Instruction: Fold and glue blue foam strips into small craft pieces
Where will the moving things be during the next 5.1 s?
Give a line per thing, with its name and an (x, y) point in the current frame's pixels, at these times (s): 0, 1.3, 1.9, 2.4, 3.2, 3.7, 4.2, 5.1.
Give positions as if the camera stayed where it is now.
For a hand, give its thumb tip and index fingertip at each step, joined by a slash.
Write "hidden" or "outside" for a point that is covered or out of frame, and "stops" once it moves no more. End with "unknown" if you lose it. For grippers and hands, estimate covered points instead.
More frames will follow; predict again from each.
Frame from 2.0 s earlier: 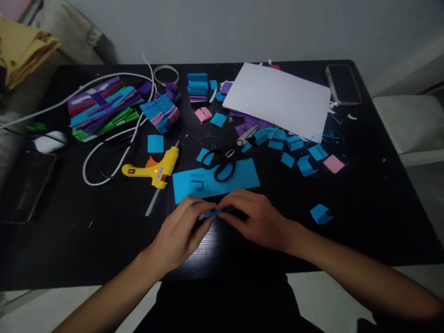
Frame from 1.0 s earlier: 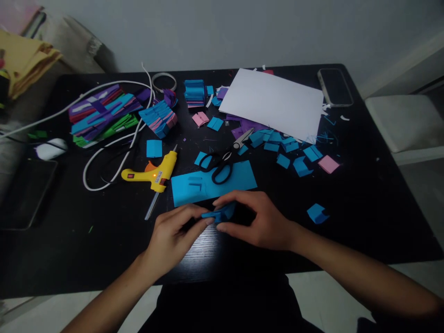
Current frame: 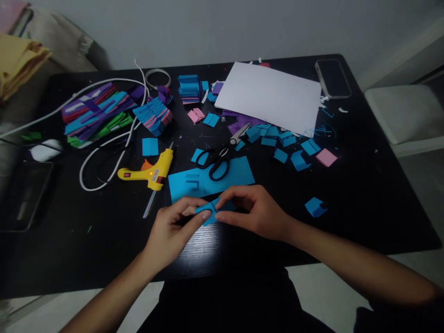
yellow hot glue gun: (156, 171) (156, 171) (156, 171) (142, 167) (152, 184) (156, 186) (160, 185) (168, 162)
small blue rectangular piece: (287, 139) hidden (286, 139) (287, 141) (253, 206) (310, 159) (305, 170) (205, 182)
left hand: (208, 213)/(208, 208) (165, 189)/(171, 178) (142, 177)/(150, 166) (143, 176)/(137, 163) (159, 194)/(162, 190) (161, 193)/(165, 188) (165, 194)/(165, 193) (201, 186)/(200, 177)
right hand: (215, 217)/(216, 210) (278, 148)/(276, 144) (284, 144)/(284, 133) (283, 147)/(287, 140) (252, 211)/(240, 209) (301, 166)/(320, 108) (292, 174)/(291, 146) (205, 193)/(219, 170)

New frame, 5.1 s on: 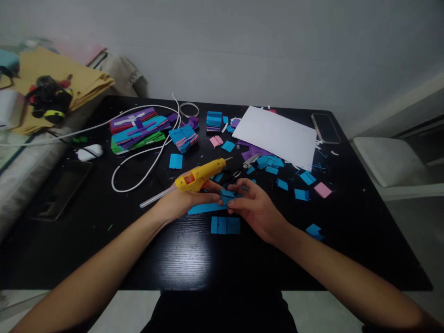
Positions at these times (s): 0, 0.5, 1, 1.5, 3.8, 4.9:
yellow hot glue gun: (198, 176) (196, 183) (180, 166) (191, 178) hidden (210, 207)
small blue rectangular piece: (228, 195) (222, 202) (212, 184) (223, 195) (243, 216) (246, 214)
left hand: (222, 199)/(220, 191) (220, 202)/(212, 183) (208, 175)/(203, 177) (221, 188)/(213, 184) unknown
right hand: (227, 205)/(237, 187) (220, 208)/(224, 191) unknown

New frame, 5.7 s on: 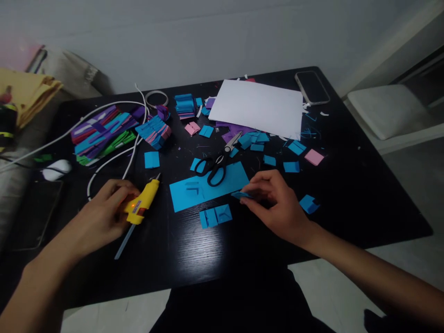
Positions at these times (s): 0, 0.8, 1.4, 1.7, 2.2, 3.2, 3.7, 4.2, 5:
folded blue craft assembly: (216, 216) (216, 216) (220, 221) (217, 219) (221, 219) (217, 215) (216, 215) (217, 208) (217, 203)
small blue rectangular piece: (241, 195) (230, 200) (230, 206) (233, 210) (232, 214) (225, 213) (225, 213) hidden hidden
left hand: (128, 207)/(139, 197) (232, 216)/(229, 204) (228, 226)/(229, 215) (227, 229)/(231, 206) (226, 227)/(230, 214) (211, 227)/(215, 217) (213, 223)/(216, 216) (218, 214)/(219, 211) (213, 201)/(213, 196)
right hand: (242, 199)/(247, 185) (240, 208)/(226, 205) (230, 209)/(229, 202) (228, 211)/(226, 200) (233, 223)/(223, 209) (230, 220)/(223, 215) (226, 219)/(223, 212) (228, 209)/(220, 195) (221, 201)/(221, 192)

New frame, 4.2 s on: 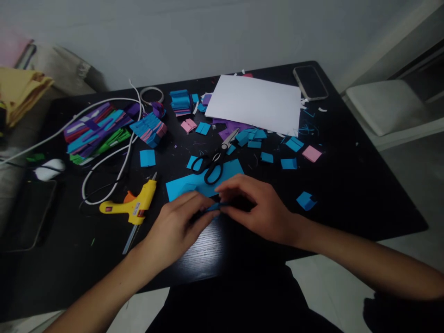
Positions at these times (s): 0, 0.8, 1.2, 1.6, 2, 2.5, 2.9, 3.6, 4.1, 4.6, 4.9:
folded blue craft assembly: (214, 206) (214, 197) (214, 195) (212, 194) (211, 193) (211, 199) (215, 203) (215, 199) stops
left hand: (215, 212)/(215, 210) (209, 199)/(209, 194) (211, 198)/(210, 194) (210, 194)/(205, 194) (214, 199)/(210, 191) (214, 203)/(213, 201) (219, 209)/(221, 205) (215, 203)/(209, 198) (217, 204)/(210, 194) (221, 212)/(220, 189) (219, 208)/(218, 189)
right hand: (224, 208)/(216, 193) (217, 199)/(217, 190) (215, 201)/(216, 192) (214, 205)/(214, 189) (216, 199)/(219, 187) (217, 201)/(219, 195) (217, 209)/(219, 198) (214, 206)/(214, 197) (213, 207)/(211, 199) (214, 201)/(217, 197) (215, 199)/(216, 193)

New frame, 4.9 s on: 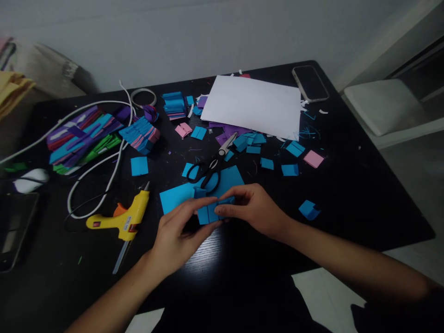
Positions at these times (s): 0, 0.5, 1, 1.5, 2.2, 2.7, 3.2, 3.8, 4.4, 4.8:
folded blue craft assembly: (214, 211) (214, 204) (212, 205) (211, 208) (215, 209) (214, 205) (214, 208) (200, 180) (188, 156) (188, 156)
left hand: (217, 222)/(216, 201) (209, 211)/(206, 203) (208, 208)/(205, 209) (211, 211)/(210, 210) (211, 214)/(211, 215) (210, 209)/(207, 212) (209, 207)/(208, 214) (186, 191)/(191, 188) (192, 203)/(190, 196) (191, 192)/(191, 194)
right hand: (212, 214)/(214, 206) (215, 217)/(213, 200) (216, 208)/(216, 201) (214, 213)/(214, 206) (210, 220)/(214, 208) (212, 212)/(217, 194) (212, 216)/(214, 203) (217, 202)/(218, 198) (225, 191)/(221, 172) (234, 184)/(226, 175)

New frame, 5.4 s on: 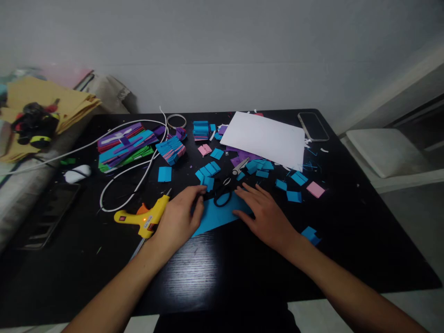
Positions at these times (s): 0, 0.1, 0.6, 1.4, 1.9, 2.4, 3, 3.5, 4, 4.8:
long blue strip: (216, 214) (216, 214) (223, 220) (225, 228) (215, 236) (211, 236) (211, 244) (213, 257) stops
left hand: (202, 198)/(207, 190) (203, 199)/(209, 185) (223, 221)/(224, 204) (209, 203)/(221, 217) (214, 201)/(234, 224) (213, 203)/(233, 223) (236, 224)/(228, 228) (231, 219)/(229, 222) (231, 217)/(228, 227) (230, 219)/(226, 231)
right hand: (235, 209)/(230, 192) (236, 210)/(230, 193) (240, 214)/(231, 203) (239, 202)/(241, 200) (231, 219)/(236, 214) (232, 216)/(238, 214) (238, 204)/(235, 205) (229, 219)/(230, 218) (229, 222)/(229, 217) (229, 229)/(229, 217)

